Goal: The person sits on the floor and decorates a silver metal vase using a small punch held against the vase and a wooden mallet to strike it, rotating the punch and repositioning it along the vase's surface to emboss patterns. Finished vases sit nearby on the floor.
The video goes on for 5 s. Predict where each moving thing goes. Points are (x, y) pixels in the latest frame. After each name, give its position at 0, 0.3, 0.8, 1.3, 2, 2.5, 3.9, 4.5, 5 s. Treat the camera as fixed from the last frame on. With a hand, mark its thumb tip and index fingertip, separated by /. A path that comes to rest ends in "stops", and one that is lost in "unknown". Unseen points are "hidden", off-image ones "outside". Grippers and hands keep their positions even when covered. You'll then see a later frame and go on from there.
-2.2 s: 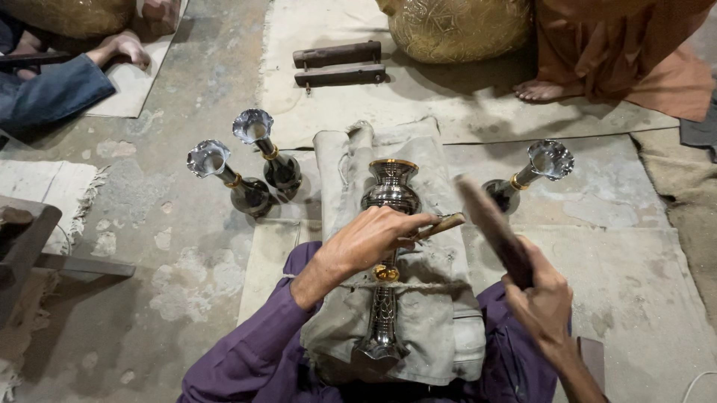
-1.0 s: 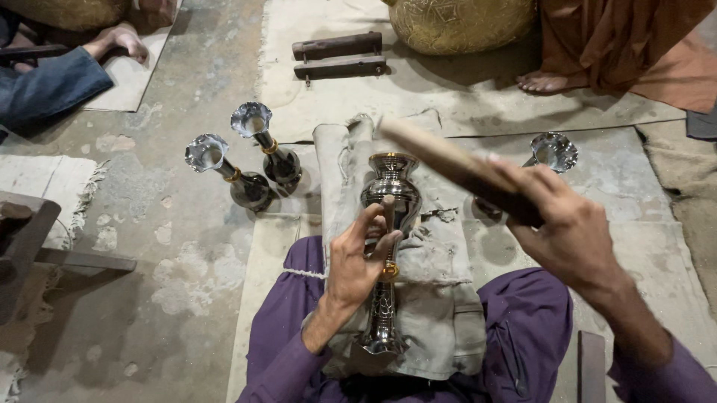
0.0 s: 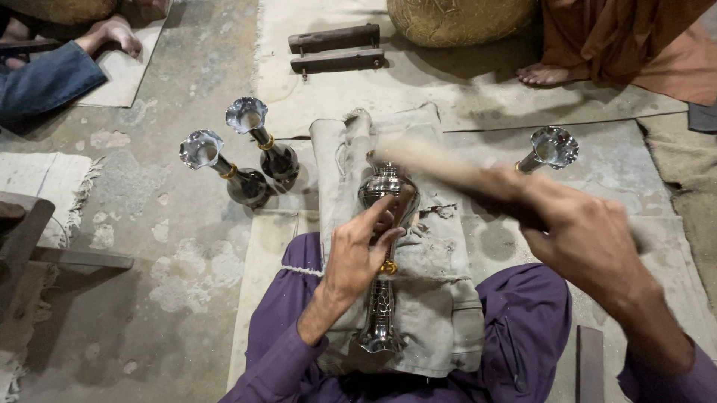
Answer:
wooden mallet stick: (499, 190) (511, 203) (514, 226) (535, 245) (408, 337) (385, 349) (531, 225) (530, 201) (541, 201)
small wooden-handled punch: (401, 208) (411, 208) (437, 212) (443, 224) (349, 240) (355, 257) (434, 230) (414, 206) (411, 206)
left hand: (395, 231)/(391, 193) (399, 231)/(405, 193) (396, 228)/(430, 200) (405, 234)/(437, 213) (370, 268)/(346, 232) (379, 273)/(356, 246) (404, 245)/(436, 219) (402, 235)/(409, 197) (397, 231)/(407, 199)
right hand: (514, 215)/(499, 172) (527, 225)/(511, 186) (526, 269)/(530, 219) (512, 286)/(526, 256) (421, 367)/(422, 334) (444, 367)/(424, 329) (546, 255)/(558, 215) (562, 236)/(564, 186) (562, 222)/(529, 180)

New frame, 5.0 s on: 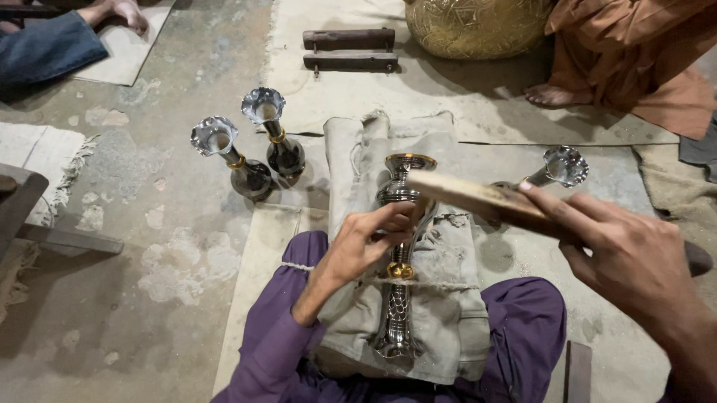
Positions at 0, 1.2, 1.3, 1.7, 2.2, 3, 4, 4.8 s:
wooden mallet stick: (543, 218) (523, 191) (497, 174) (519, 208) (556, 253) (553, 287) (520, 263) (518, 237)
small wooden-handled punch: (417, 213) (404, 208) (406, 207) (424, 217) (440, 236) (438, 243) (448, 235) (415, 212)
left hand: (401, 237)/(414, 205) (407, 235)/(400, 199) (406, 238)/(400, 201) (408, 243)/(420, 206) (406, 255)/(440, 223) (405, 253)/(441, 231) (417, 248)/(448, 225) (406, 232)/(417, 202)
right hand: (562, 240)/(535, 196) (537, 207)/(502, 167) (537, 211)/(516, 160) (545, 237)/(541, 189) (535, 280)/(555, 249) (528, 294)/(549, 272) (517, 302)/(533, 260) (536, 262)/(526, 216)

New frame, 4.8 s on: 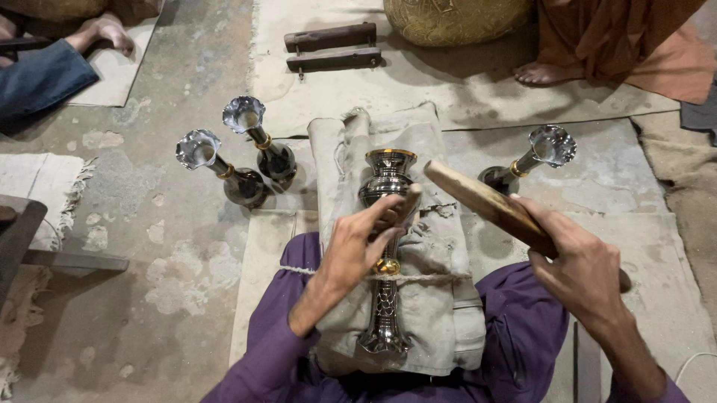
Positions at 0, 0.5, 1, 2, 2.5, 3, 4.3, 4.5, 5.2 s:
wooden mallet stick: (515, 221) (484, 175) (492, 171) (498, 240) (502, 280) (375, 351) (484, 223) (516, 212) (520, 208)
small wooden-handled punch: (407, 205) (390, 208) (403, 205) (440, 221) (440, 226) (348, 254) (429, 219) (428, 221) (409, 210)
left hand: (400, 226)/(407, 195) (399, 233)/(386, 199) (398, 229)/(399, 200) (406, 236)/(432, 212) (401, 241)/(432, 219) (370, 275)/(347, 245) (402, 239)/(428, 204) (405, 242)/(430, 207) (396, 237)/(405, 200)
right hand: (536, 244)/(520, 198) (515, 206)/(510, 153) (527, 207)/(519, 150) (518, 292)/(524, 244) (508, 318)/(519, 283) (421, 359)/(410, 329) (511, 260)/(510, 215) (527, 245)/(537, 199) (560, 244)/(548, 189)

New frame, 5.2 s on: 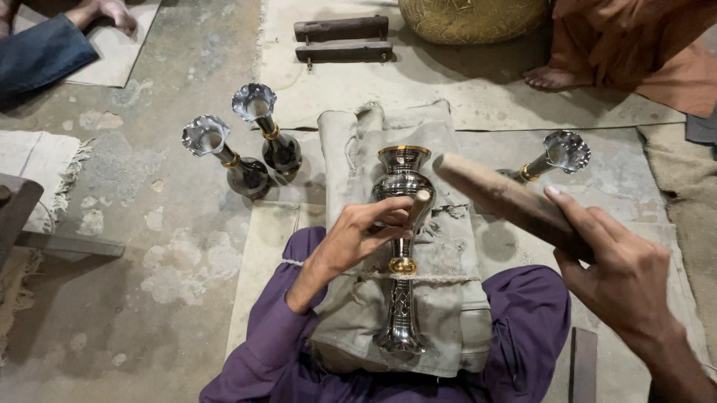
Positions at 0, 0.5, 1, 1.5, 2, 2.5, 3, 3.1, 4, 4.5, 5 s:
wooden mallet stick: (527, 213) (530, 193) (523, 187) (498, 155) (489, 156) (521, 184) (528, 194) (518, 225) (493, 231) (518, 236) (532, 222)
small wooden-handled punch: (416, 209) (410, 206) (378, 207) (382, 206) (397, 201) (425, 205) (432, 213) (432, 212) (439, 214) (443, 224) (425, 213)
left hand: (401, 235)/(413, 198) (403, 233)/(408, 198) (399, 227)/(377, 200) (402, 227)/(382, 202) (406, 231)/(396, 193) (408, 235)/(419, 197) (410, 239)/(429, 202) (411, 240)/(429, 204) (412, 238)/(436, 203) (419, 242)/(442, 212) (405, 238)/(420, 202)
right hand: (565, 250)/(557, 195) (559, 226)/(548, 172) (532, 200)/(501, 169) (492, 162)/(456, 131) (523, 177)/(498, 138) (545, 216)/(528, 172) (535, 239)/(535, 192) (536, 244)/(529, 203) (506, 274)/(513, 229) (529, 259)/(543, 225) (530, 261)/(544, 217)

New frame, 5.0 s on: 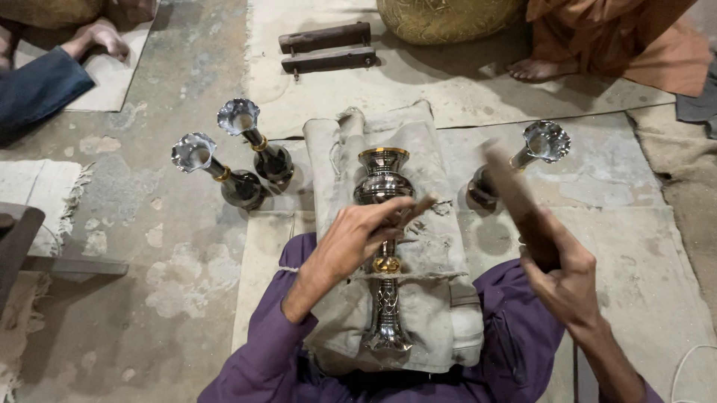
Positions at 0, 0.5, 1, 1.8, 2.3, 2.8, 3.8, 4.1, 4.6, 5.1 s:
wooden mallet stick: (524, 213) (499, 201) (509, 196) (515, 226) (500, 249) (496, 270) (505, 281) (403, 338) (387, 373) (534, 260)
small wooden-handled punch: (416, 212) (390, 203) (401, 207) (433, 215) (437, 220) (441, 224) (439, 222) (353, 248) (346, 262) (395, 195)
left hand: (398, 238)/(410, 200) (398, 228)/(385, 193) (398, 229)/(395, 190) (403, 233)/(427, 200) (404, 235)/(433, 208) (409, 233)/(437, 213) (393, 221)/(431, 215) (374, 270)/(356, 236) (370, 273)/(346, 247) (396, 227)/(392, 185)
right hand: (526, 252)/(535, 207) (511, 220)/(496, 178) (516, 210)/(498, 170) (518, 278)/(531, 225) (512, 291)/(533, 247) (499, 318)/(512, 268) (496, 312)/(510, 279) (429, 362)/(427, 328) (428, 366)/(411, 339) (458, 310)/(467, 301)

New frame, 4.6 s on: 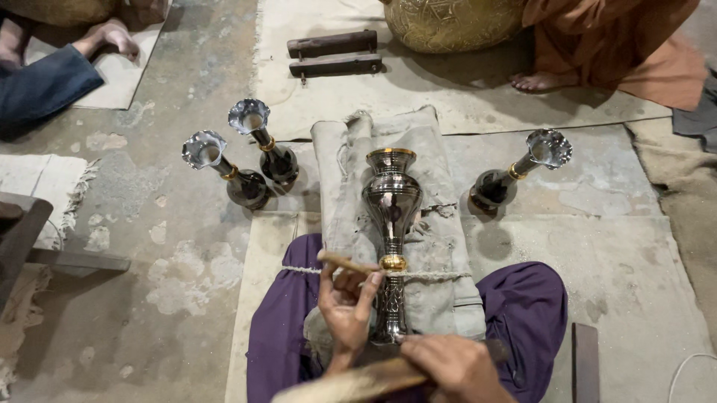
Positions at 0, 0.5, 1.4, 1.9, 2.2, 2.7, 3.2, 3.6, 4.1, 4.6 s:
wooden mallet stick: (387, 375) (534, 266) (519, 235) (512, 229) (515, 209) (506, 194) (460, 151) (493, 163) (487, 172) (499, 191)
small wooden-handled punch: (348, 263) (398, 199) (433, 226) (425, 222) (414, 214) (388, 208) (375, 210) (375, 210) (384, 206) (409, 206)
left hand: (371, 275)/(348, 249) (398, 229)/(396, 188) (402, 243)/(433, 214) (406, 242)/(429, 215) (401, 239)/(414, 206) (395, 231)/(387, 197) (395, 232)/(375, 205) (393, 232)/(373, 202) (394, 231)/(382, 197) (397, 233)/(403, 199)
right hand: (427, 369)/(411, 342) (457, 315)/(467, 305) (546, 259)/(557, 220) (553, 252)/(549, 213) (559, 237)/(553, 192) (554, 225)/(533, 178) (508, 182)/(483, 133) (486, 172)/(452, 141) (489, 190)/(470, 150) (523, 210)/(507, 168)

